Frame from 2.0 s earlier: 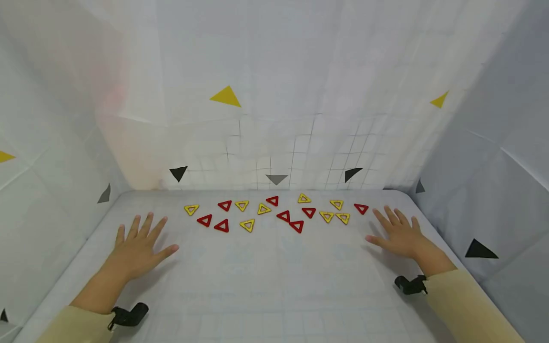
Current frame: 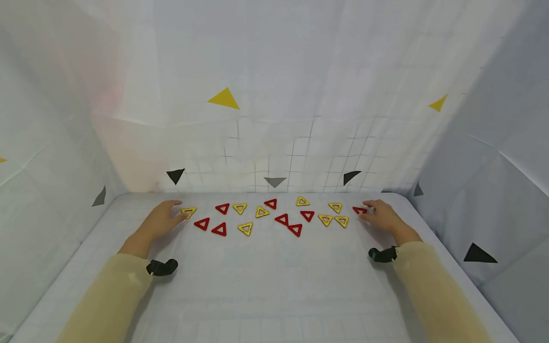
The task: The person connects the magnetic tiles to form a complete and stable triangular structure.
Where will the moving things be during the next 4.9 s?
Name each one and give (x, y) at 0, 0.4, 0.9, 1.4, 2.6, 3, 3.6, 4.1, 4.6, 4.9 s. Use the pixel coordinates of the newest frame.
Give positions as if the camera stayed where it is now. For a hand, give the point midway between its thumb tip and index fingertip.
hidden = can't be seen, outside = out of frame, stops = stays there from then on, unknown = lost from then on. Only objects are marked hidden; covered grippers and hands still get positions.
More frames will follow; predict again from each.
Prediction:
yellow triangular magnetic tile: (189, 212) (189, 212) (188, 213) (185, 216) (202, 242) (217, 252) (238, 265) (255, 276) (262, 277) (263, 278)
red triangular magnetic tile: (359, 212) (360, 211) (360, 212) (361, 216) (352, 233) (341, 243) (326, 256) (313, 269) (304, 274) (298, 272)
left hand: (190, 209) (194, 212) (194, 213) (192, 217) (210, 243) (224, 255) (246, 270) (263, 281) (271, 283) (272, 282)
right hand: (368, 210) (365, 212) (365, 213) (365, 218) (354, 236) (344, 246) (329, 260) (318, 273) (308, 278) (302, 276)

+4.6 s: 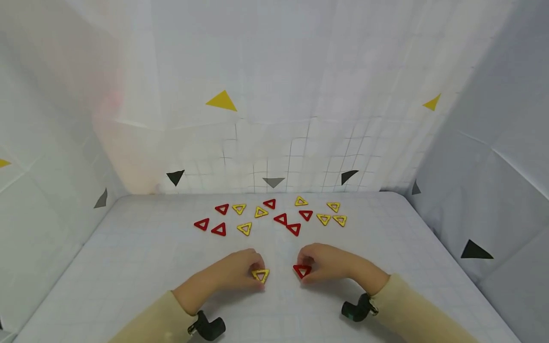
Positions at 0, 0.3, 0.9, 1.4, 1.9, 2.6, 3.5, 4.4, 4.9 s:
yellow triangular magnetic tile: (261, 275) (262, 276) (264, 275) (267, 274) (270, 273) (272, 273) stops
red triangular magnetic tile: (302, 272) (296, 270) (294, 272) (292, 273) (288, 273) stops
left hand: (269, 281) (271, 280) (269, 276) (272, 276) (275, 277) (275, 277) (274, 276) (227, 236) (210, 228)
right hand: (306, 276) (301, 274) (299, 272) (298, 275) (295, 276) stops

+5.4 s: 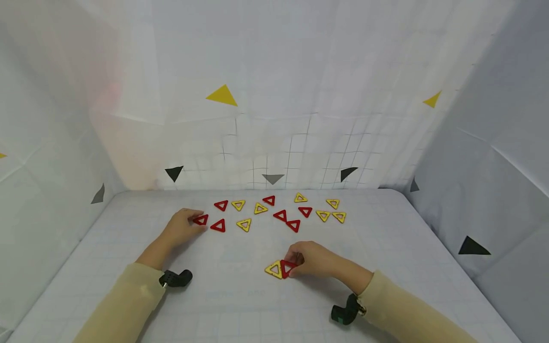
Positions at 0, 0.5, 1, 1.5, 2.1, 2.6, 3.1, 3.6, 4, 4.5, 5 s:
red triangular magnetic tile: (201, 220) (200, 221) (197, 227) (199, 234) (206, 244) (220, 251) (236, 260) (246, 264) (249, 263) (253, 266) (258, 266)
left hand: (210, 220) (212, 222) (209, 229) (210, 238) (216, 248) (229, 255) (247, 263) (256, 267) (259, 267) (261, 270) (265, 270)

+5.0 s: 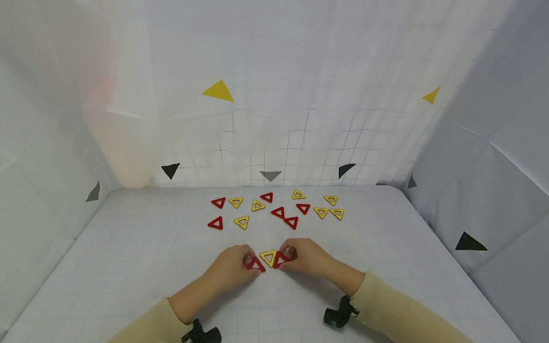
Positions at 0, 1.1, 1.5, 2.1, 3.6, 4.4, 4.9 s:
red triangular magnetic tile: (256, 264) (258, 263) (259, 263) (260, 260) (264, 257) stops
left hand: (263, 268) (264, 268) (264, 268) (266, 262) (270, 255) stops

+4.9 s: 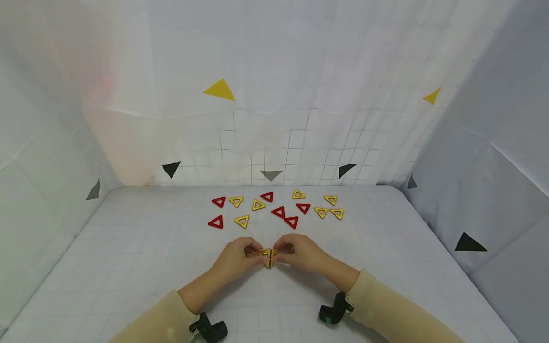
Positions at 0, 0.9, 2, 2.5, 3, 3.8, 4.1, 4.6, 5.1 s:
red triangular magnetic tile: (292, 222) (292, 222) (292, 222) (292, 223) (294, 228) (297, 240) (297, 246) (291, 255) (285, 257)
right hand: (280, 256) (283, 258) (299, 222) (296, 225) (299, 232) (301, 241) (302, 248) (296, 257) (290, 260)

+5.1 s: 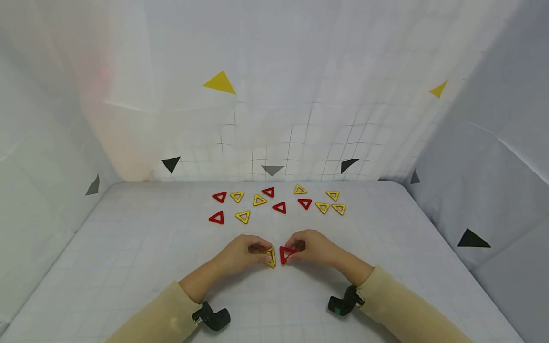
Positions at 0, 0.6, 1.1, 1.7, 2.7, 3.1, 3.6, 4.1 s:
red triangular magnetic tile: (287, 254) (282, 255) (281, 255) (280, 255) (277, 254) stops
right hand: (291, 256) (288, 257) (287, 257) (286, 257) (281, 256) stops

